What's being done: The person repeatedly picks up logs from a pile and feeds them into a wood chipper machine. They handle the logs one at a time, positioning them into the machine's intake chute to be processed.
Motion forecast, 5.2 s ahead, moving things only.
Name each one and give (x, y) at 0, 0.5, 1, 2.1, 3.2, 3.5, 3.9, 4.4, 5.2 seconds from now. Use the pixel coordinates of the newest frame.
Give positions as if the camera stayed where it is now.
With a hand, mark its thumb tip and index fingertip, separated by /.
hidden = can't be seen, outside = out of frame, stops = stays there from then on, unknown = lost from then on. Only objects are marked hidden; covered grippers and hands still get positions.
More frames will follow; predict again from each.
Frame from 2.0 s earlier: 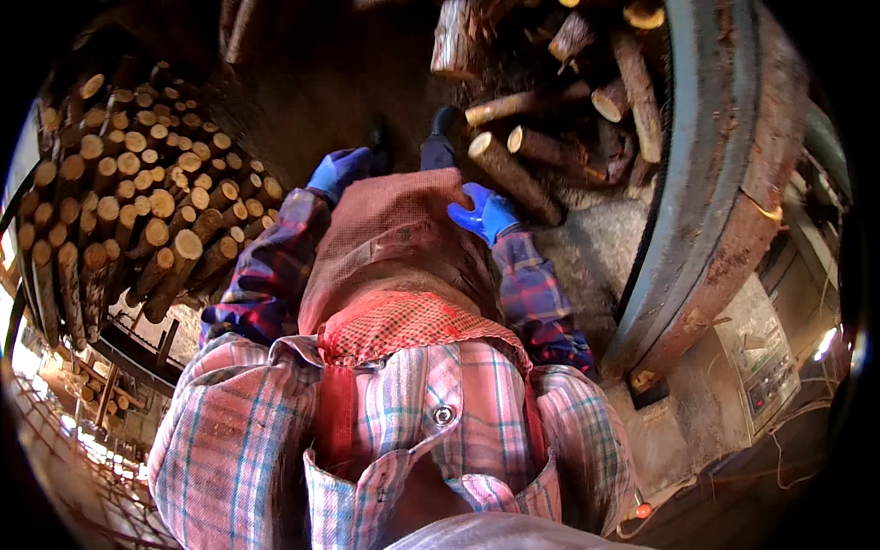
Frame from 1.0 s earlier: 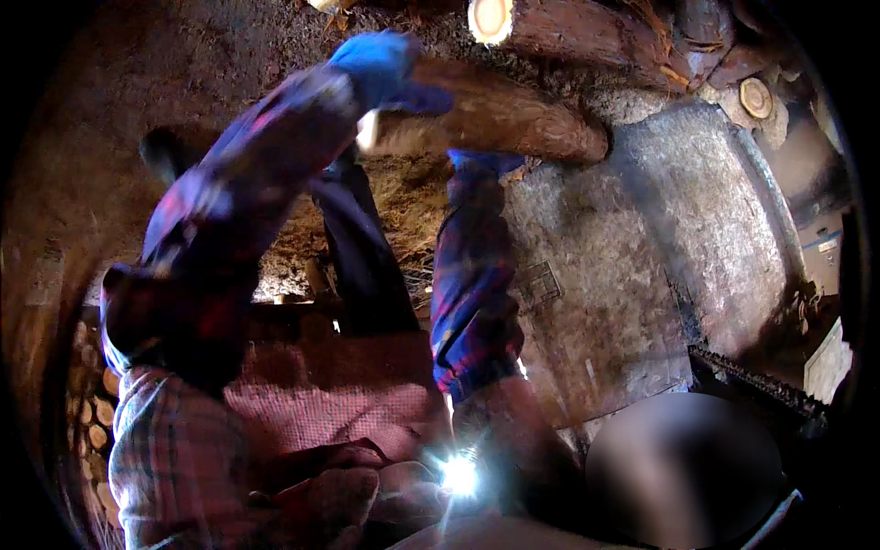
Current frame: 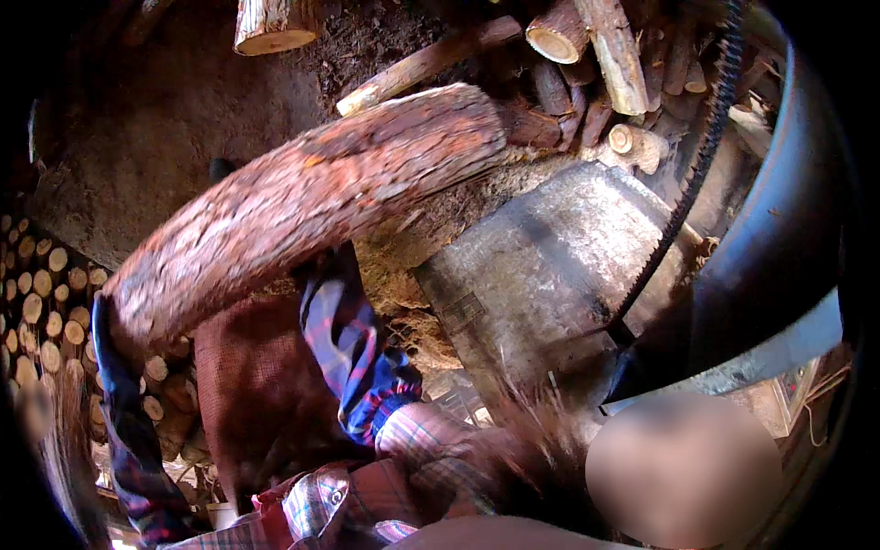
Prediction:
thick reddish-bark log with pale cut end: (303, 209) (654, 53) hidden hidden hidden hidden hidden hidden hidden
log with a peeled yellow patch: (615, 55) (615, 55) (615, 55) (369, 268) hidden hidden hidden hidden hidden
slender partly peeled log: hidden hidden hidden hidden outside outside outside (102, 90) hidden
left hand: (102, 299)/(109, 285) (586, 103)/(592, 81) (319, 176)/(342, 175) (340, 207)/(379, 216) (217, 364)/(234, 320) (168, 299)/(181, 291) (131, 228)/(157, 219) (93, 97)/(126, 87) unknown
right hand: (492, 245)/(460, 231) (482, 199)/(448, 192) (617, 42)/(553, 18) (368, 405)/(340, 362) unknown

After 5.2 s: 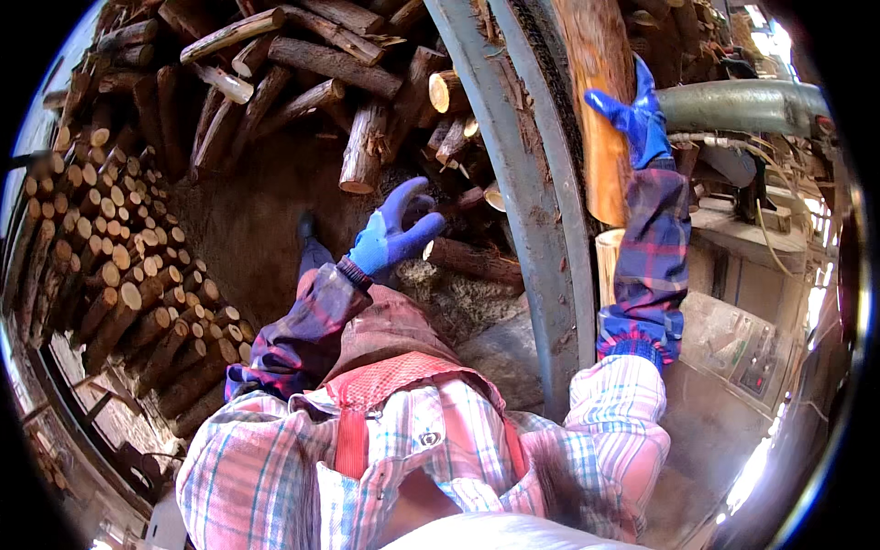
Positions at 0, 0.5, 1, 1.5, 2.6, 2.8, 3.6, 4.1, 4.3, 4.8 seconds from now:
slender partly peeled log: (601, 110) (552, 92) (552, 92) (552, 92) (552, 92) (552, 92) hidden hidden hidden hidden
long rough brown log: (334, 66) (334, 66) (334, 66) (337, 71) (293, 102) (492, 106) (571, 77) stops
straight flaky-bark log: (303, 104) (303, 104) (303, 104) (303, 104) (303, 104) (303, 104) (303, 104) (301, 111) (288, 135) (294, 184)
left hand: (435, 223)/(423, 184) (323, 199)/(319, 195) (260, 107)/(262, 116) (282, 54)/(288, 47) (328, 114)/(334, 115) (443, 17)/(468, 26) (275, 202)/(283, 212) (245, 298)/(255, 306) (240, 228)/(250, 231) (301, 182)/(314, 186)
right hand: (589, 91)/(620, 56) (402, 104)/(431, 55) (364, 107)/(372, 110) (339, 137)/(339, 145) (357, 233)/(384, 151) (495, 192)/(513, 140) (331, 141)/(334, 106) (341, 120)/(328, 97) (317, 157)/(327, 137) (307, 225)/(321, 217)

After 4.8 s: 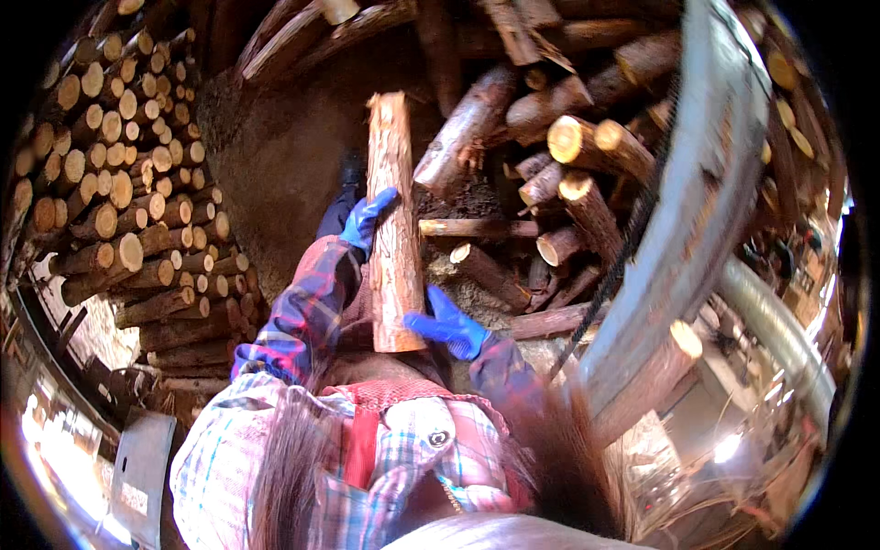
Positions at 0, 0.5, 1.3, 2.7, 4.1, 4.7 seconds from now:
straight flaky-bark log: (393, 220) (737, 335) hidden hidden hidden (615, 517)
thick log with a branch stub: (465, 131) (465, 131) (465, 131) hidden (414, 216) (681, 439)
left hand: (390, 193)/(401, 197) (669, 308)/(672, 263) (412, 174)/(412, 165) (513, 254)/(523, 253) (396, 224)/(400, 219) (667, 439)/(720, 409)
right hand: (409, 315)/(412, 274) (714, 314)/(754, 301) (489, 148)/(487, 150) (467, 231)/(479, 229) (428, 218)/(410, 213) (606, 354)/(648, 323)

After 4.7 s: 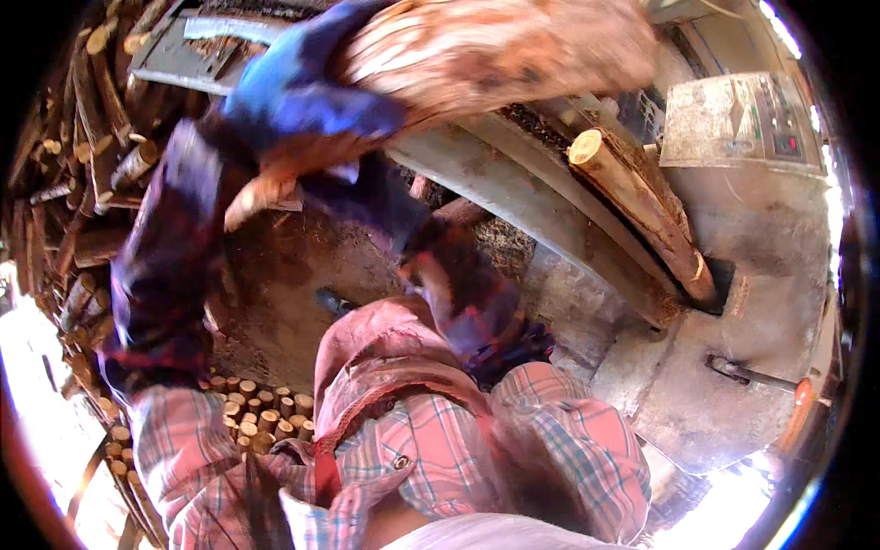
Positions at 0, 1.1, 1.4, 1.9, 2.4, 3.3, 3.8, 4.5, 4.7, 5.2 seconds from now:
thick log with a branch stub: (481, 62) hidden hidden hidden hidden hidden hidden (677, 251) (677, 251) hidden
thin pinkish log with a peeled tip: (403, 210) (403, 210) (407, 213) (345, 276) (372, 255) (374, 252) (354, 282) (356, 389) (333, 416) (361, 376)
dark bent log: (394, 172) (394, 172) (394, 172) (415, 163) (409, 168) (375, 218) (356, 238) (391, 361) (388, 369) (607, 146)
left hand: (388, 118)/(408, 4) (373, 294)/(366, 297) (410, 240)/(390, 223) (355, 284)/(338, 283) (376, 248)/(367, 256) (372, 244)/(374, 242) (342, 270)/(359, 264) (333, 372)/(356, 361) (297, 420)/(309, 375) (303, 373)/(325, 313)
right hand: (311, 197)/(321, 134) (413, 211)/(420, 219) (412, 196)/(416, 200) (421, 176)/(423, 147) (412, 181)/(412, 157) (387, 226)/(390, 227) (372, 244)/(375, 246) (370, 340)/(366, 343) (384, 331)/(371, 332) (622, 195)/(637, 125)

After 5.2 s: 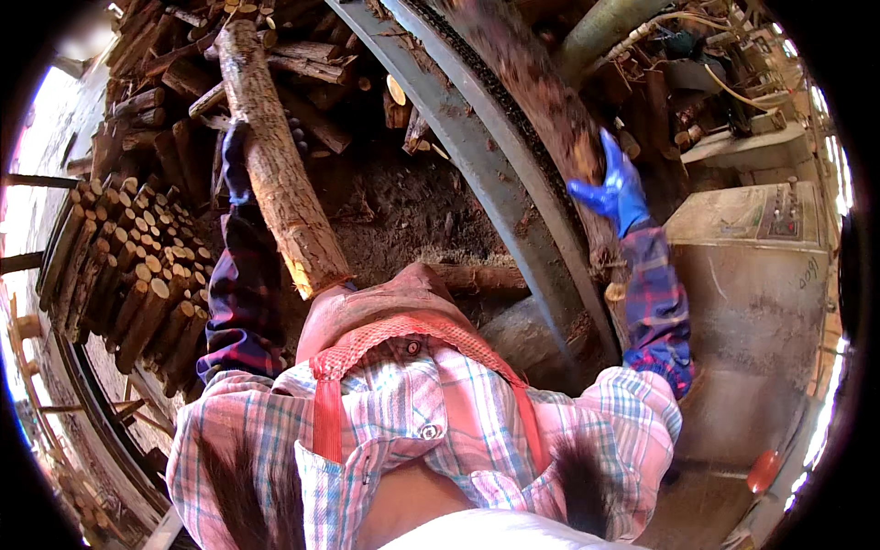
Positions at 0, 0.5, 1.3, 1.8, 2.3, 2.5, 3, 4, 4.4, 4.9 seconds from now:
thin pinkish log with a peeled tip: (275, 158) (357, 99) (478, 28) (498, 17) hidden hidden hidden (596, 198) (596, 198) hidden
dark bent log: (547, 103) (576, 165) hidden hidden hidden hidden hidden hidden hidden hidden
long log with a stripped yellow side: (221, 88) (221, 88) (221, 88) (221, 88) (221, 88) (212, 93) (220, 95) (221, 82) (354, 10) (465, 34)
left hand: (251, 117)/(292, 114) (357, 64)/(352, 58) (236, 294)/(237, 298) (234, 259)/(236, 270) (241, 175)/(242, 178) (248, 144)/(252, 156) (253, 146)/(257, 151) (210, 68)/(230, 64) outside (248, 205)/(245, 210)
right hand: (572, 185)/(604, 130) (419, 157)/(429, 96) (467, 59)/(485, 38) (413, 20)/(439, 2) (263, 94)/(267, 76) (251, 86)/(244, 69) (254, 89)/(250, 74) (224, 118)/(244, 88) (367, 29)/(396, 8) (479, 66)/(504, 34)

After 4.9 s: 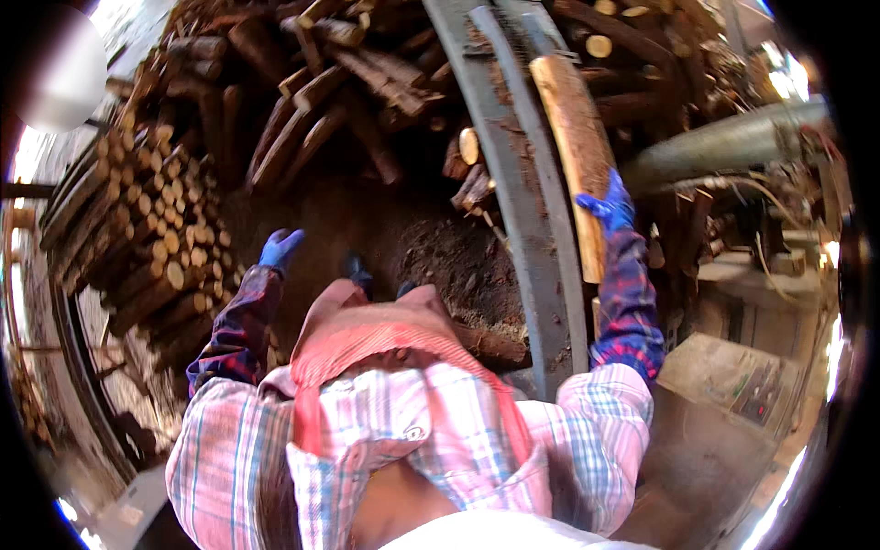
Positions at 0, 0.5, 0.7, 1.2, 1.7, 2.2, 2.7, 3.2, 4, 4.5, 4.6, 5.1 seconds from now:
long log with a stripped yellow side: (579, 158) (599, 193) (599, 193) (599, 193) (599, 193) (599, 193) (599, 193) hidden hidden hidden hidden hidden
thick knotted brown log: hidden hidden hidden hidden outside outside (411, 8) (576, 142) (516, 29) stops
pale yellow debarked log: hidden hidden hidden hidden outside outside outside outside outside outside outside (347, 8)
left hand: (301, 233)/(294, 232) (281, 258)/(286, 268) (307, 188)/(309, 194) (280, 206)/(281, 212) (291, 118)/(295, 126) outside/(341, 8) (401, 13)/(416, 21) (400, 77)/(399, 89) (355, 2)/(341, 0) outside outside (311, 69)/(323, 83)
right hand: (578, 200)/(610, 168) (436, 154)/(454, 132) (387, 188)/(400, 168) (368, 89)/(378, 84) (356, 1)/(392, 2) (337, 35)/(346, 44) (409, 31)/(427, 32) (580, 219)/(619, 190) (446, 3)/outside (448, 3)/outside (444, 2)/outside (339, 38)/(327, 51)

